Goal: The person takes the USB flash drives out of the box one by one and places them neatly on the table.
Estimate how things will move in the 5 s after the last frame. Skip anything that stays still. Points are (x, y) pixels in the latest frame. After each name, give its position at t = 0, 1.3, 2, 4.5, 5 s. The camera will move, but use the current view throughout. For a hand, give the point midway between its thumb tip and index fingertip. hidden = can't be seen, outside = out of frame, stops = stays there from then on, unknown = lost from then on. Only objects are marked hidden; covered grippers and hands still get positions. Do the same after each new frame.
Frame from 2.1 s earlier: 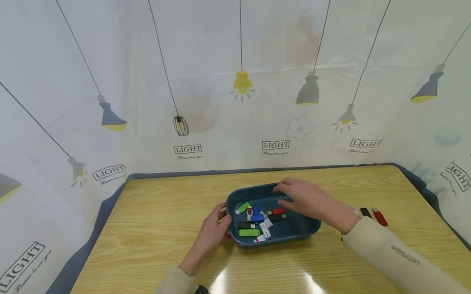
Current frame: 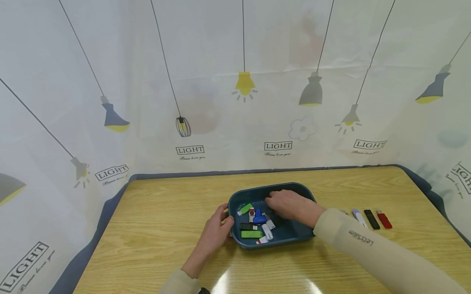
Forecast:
red USB flash drive: hidden (286, 202) (312, 204) hidden hidden
right hand: (271, 205) (282, 202) (304, 203) unknown

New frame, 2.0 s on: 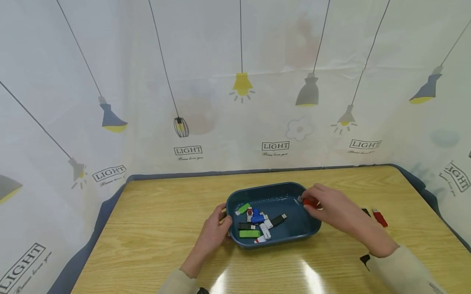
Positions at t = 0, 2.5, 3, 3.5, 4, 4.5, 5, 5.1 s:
red USB flash drive: (309, 203) hidden hidden (391, 218) stops

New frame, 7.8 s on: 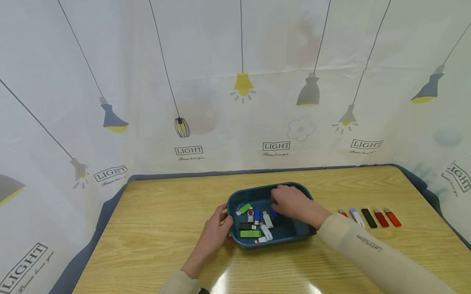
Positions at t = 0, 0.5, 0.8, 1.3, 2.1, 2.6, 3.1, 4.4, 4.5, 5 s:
blue USB flash drive: (274, 213) hidden hidden hidden (295, 192) (316, 196) (340, 205) (359, 236) stops
right hand: (273, 203) (271, 204) (271, 207) (274, 205) (288, 191) (308, 196) (330, 204) (348, 231) stops

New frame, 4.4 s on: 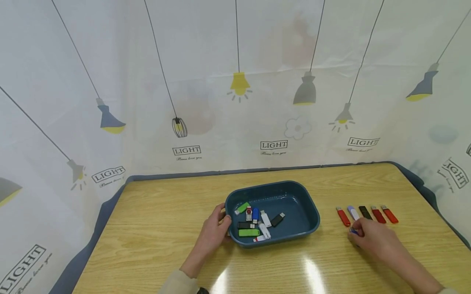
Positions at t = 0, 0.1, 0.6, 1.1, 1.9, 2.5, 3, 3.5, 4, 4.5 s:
right hand: (346, 229) (345, 230) (346, 232) (346, 223) (308, 200) (274, 205) (260, 212) (260, 222) stops

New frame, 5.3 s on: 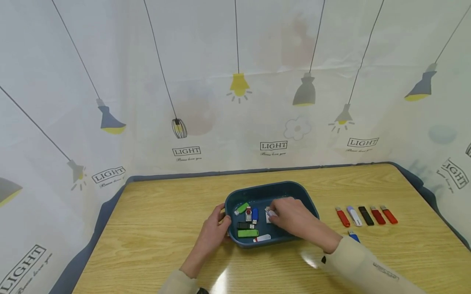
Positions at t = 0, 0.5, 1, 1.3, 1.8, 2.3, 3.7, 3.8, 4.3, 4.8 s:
rounded white USB flash drive: (272, 214) (287, 209) (308, 205) (324, 207) (347, 213) (366, 227) (368, 238) stops
right hand: (269, 212) (284, 209) (303, 207) (318, 208) (339, 214) (358, 225) (359, 234) (359, 235) (359, 233) (347, 209)

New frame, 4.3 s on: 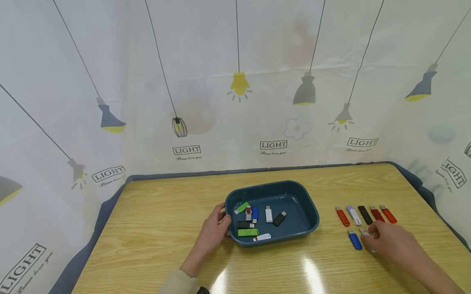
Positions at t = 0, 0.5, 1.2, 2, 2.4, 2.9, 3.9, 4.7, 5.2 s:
flat white USB flash drive: (269, 214) (269, 214) (269, 214) (269, 214) (269, 214) (268, 210) (265, 210) (272, 205) (285, 203)
right hand: (359, 232) (347, 209) (300, 197) (272, 201) (269, 206) (268, 213) (266, 210) (270, 203) (281, 201)

